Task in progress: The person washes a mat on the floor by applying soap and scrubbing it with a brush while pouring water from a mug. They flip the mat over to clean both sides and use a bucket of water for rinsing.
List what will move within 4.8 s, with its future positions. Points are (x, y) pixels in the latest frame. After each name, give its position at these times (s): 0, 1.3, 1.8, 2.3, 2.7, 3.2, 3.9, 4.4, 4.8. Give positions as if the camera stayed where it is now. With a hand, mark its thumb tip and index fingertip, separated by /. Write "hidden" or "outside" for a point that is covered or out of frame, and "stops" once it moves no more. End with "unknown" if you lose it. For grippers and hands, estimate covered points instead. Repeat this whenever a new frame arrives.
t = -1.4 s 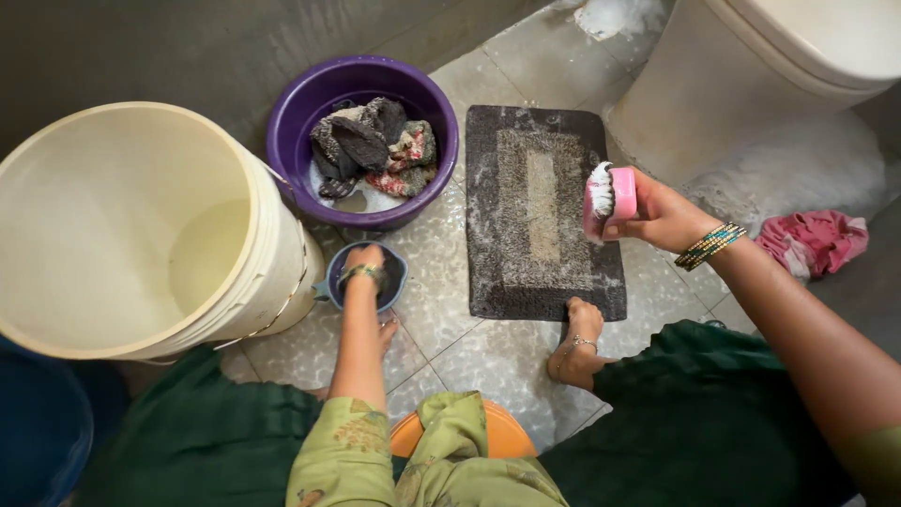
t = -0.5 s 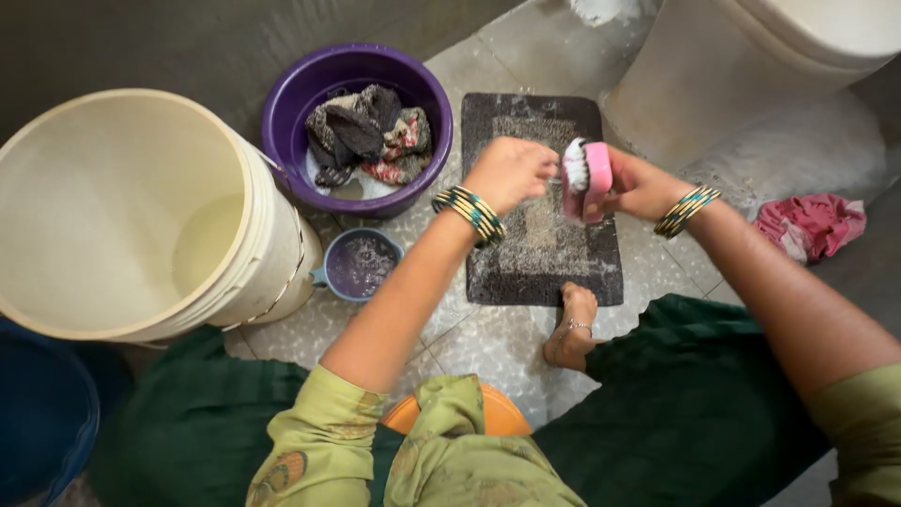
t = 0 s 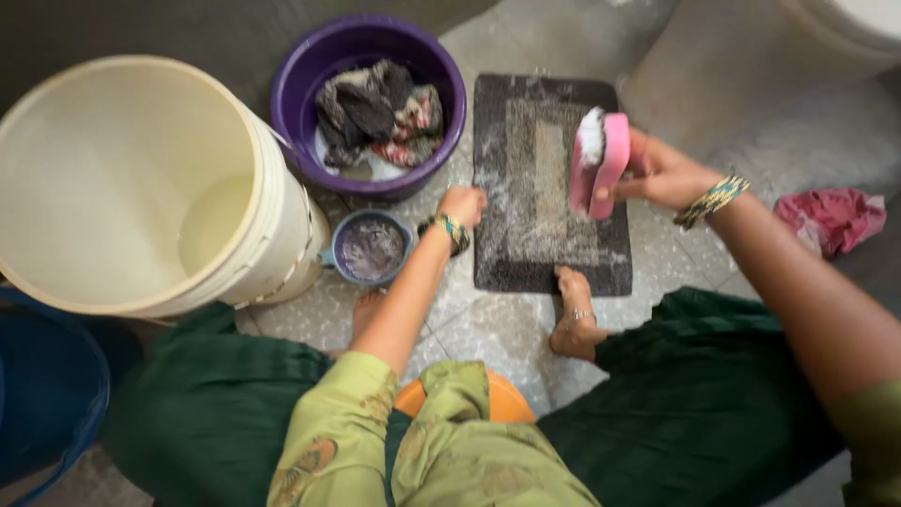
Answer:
pink scrub brush: (600, 163) (474, 200) (471, 235) (517, 170) (498, 220) (494, 240) (525, 203) (537, 208) (587, 191)
left hand: (482, 191)/(486, 197) (472, 300)/(484, 277) (471, 306)/(483, 284) (478, 293)/(490, 278) (479, 305)/(498, 287) (477, 303)/(491, 286) (501, 258)/(492, 225) (497, 251)/(486, 220) (495, 239)/(488, 210)
right hand: (602, 197)/(582, 142) (474, 215)/(469, 188) (475, 239)/(468, 220) (512, 173)/(512, 154) (506, 234)/(486, 224) (504, 251)/(484, 237) (522, 220)/(531, 197) (532, 215)/(540, 198) (579, 205)/(582, 177)

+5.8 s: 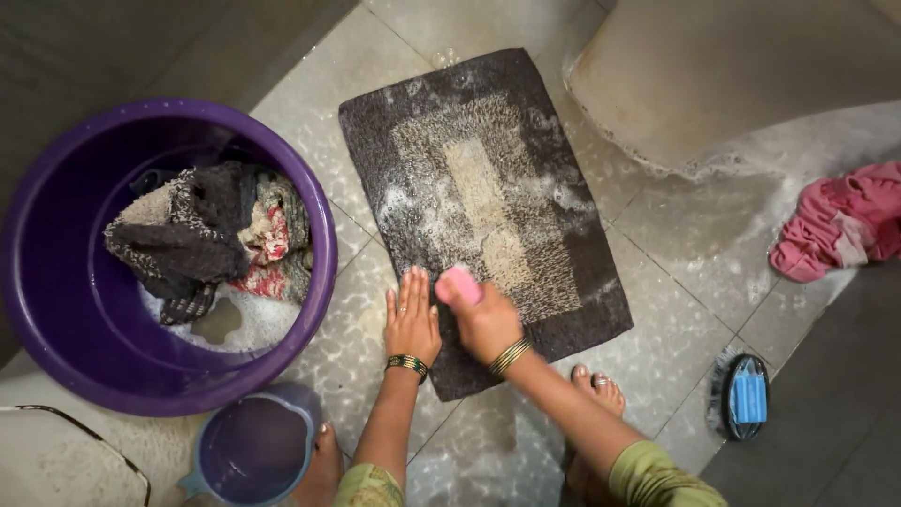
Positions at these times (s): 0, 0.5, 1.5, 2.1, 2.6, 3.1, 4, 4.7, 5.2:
pink scrub brush: (459, 289) (445, 288) (465, 278) (476, 302) (507, 316) (477, 318) (672, 246) (472, 287) (651, 205)
right hand: (472, 293)/(475, 286) (465, 292)/(470, 280) (484, 298)/(484, 277) (483, 324)/(485, 302) (514, 322)/(530, 315) (490, 335)/(484, 319) (632, 257)/(640, 241) (496, 297)/(498, 287) (651, 209)/(669, 174)

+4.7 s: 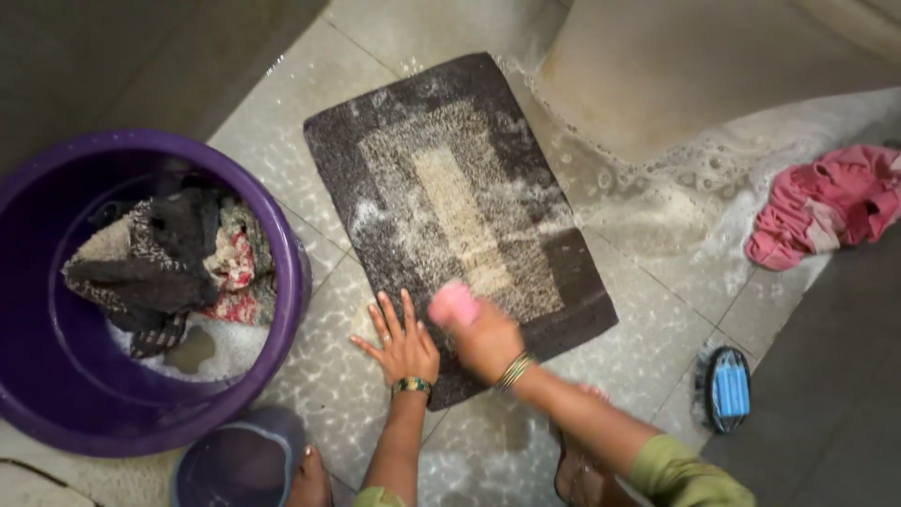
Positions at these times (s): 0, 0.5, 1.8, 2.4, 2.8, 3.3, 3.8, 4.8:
pink scrub brush: (453, 306) (622, 210) (533, 341) (522, 306) (521, 335) (519, 383) (664, 394) (662, 411)
blue plastic mug: (235, 466) (235, 466) (430, 476) outside outside (343, 456) (315, 427) outside
left hand: (418, 326)/(402, 292) (423, 338)/(402, 304) outside/(438, 491) outside outside (336, 472)/(334, 470) (318, 462)/(319, 460) outside
right hand: (478, 315)/(479, 304) (622, 215)/(637, 179) (540, 321)/(522, 312) (521, 305)/(502, 290) (500, 322)/(483, 326) (527, 430)/(519, 364) (687, 457)/(668, 340) (693, 480)/(660, 348)

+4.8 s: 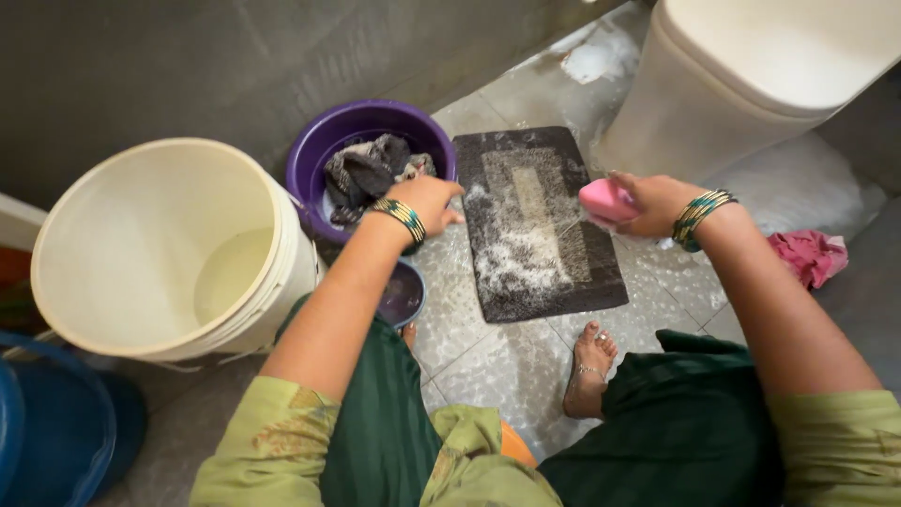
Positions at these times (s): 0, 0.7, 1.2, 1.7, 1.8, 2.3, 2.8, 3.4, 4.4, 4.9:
pink scrub brush: (608, 201) (601, 189) (604, 196) (596, 191) (593, 191) (617, 180) (650, 183) (672, 189) (669, 201) (671, 202)
left hand: (462, 222)/(459, 195) (487, 242)/(485, 208) (482, 237)/(482, 201) (483, 239)/(484, 203) (483, 239)/(485, 203) (480, 240)/(485, 201) (479, 242)/(486, 199) (476, 243)/(484, 200) (471, 242)/(481, 199) (468, 244)/(478, 202)
right hand: (617, 230)/(611, 177) (632, 214)/(606, 172) (643, 210)/(602, 174) (633, 206)/(596, 168) (630, 208)/(592, 170) (647, 202)/(613, 162) (678, 207)/(649, 164) (700, 215)/(672, 172) (698, 224)/(668, 182) (699, 225)/(670, 183)

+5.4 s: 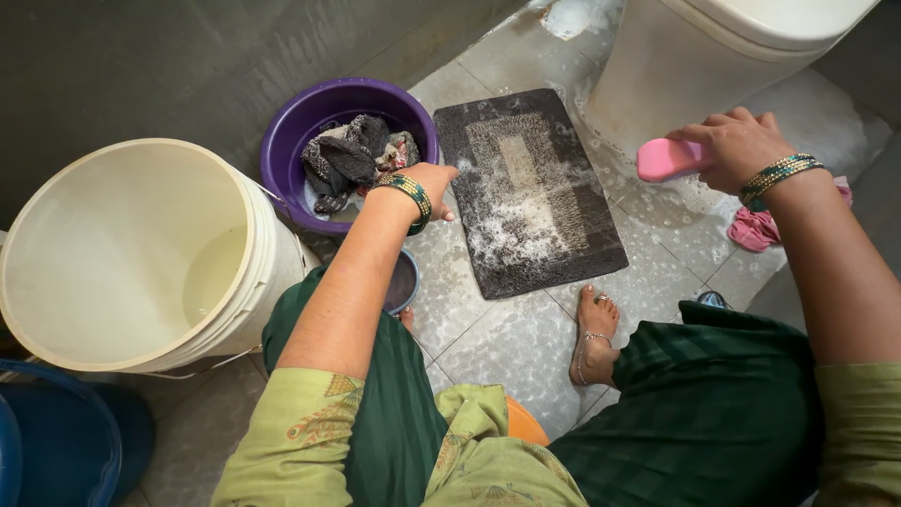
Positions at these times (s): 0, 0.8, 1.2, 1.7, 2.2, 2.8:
pink scrub brush: (673, 159) (663, 161) (664, 164) (593, 210) (578, 246) (503, 273)
left hand: (449, 221)/(455, 173) (449, 224)/(457, 175) (438, 225)/(446, 188) (490, 278)/(487, 246) (491, 293)/(483, 242) (497, 327)/(519, 306)
right hand: (707, 179)/(672, 141) (696, 181)/(660, 143) (695, 183)/(660, 146) (596, 232)/(614, 211) (583, 266)/(597, 247) (513, 281)/(505, 269)

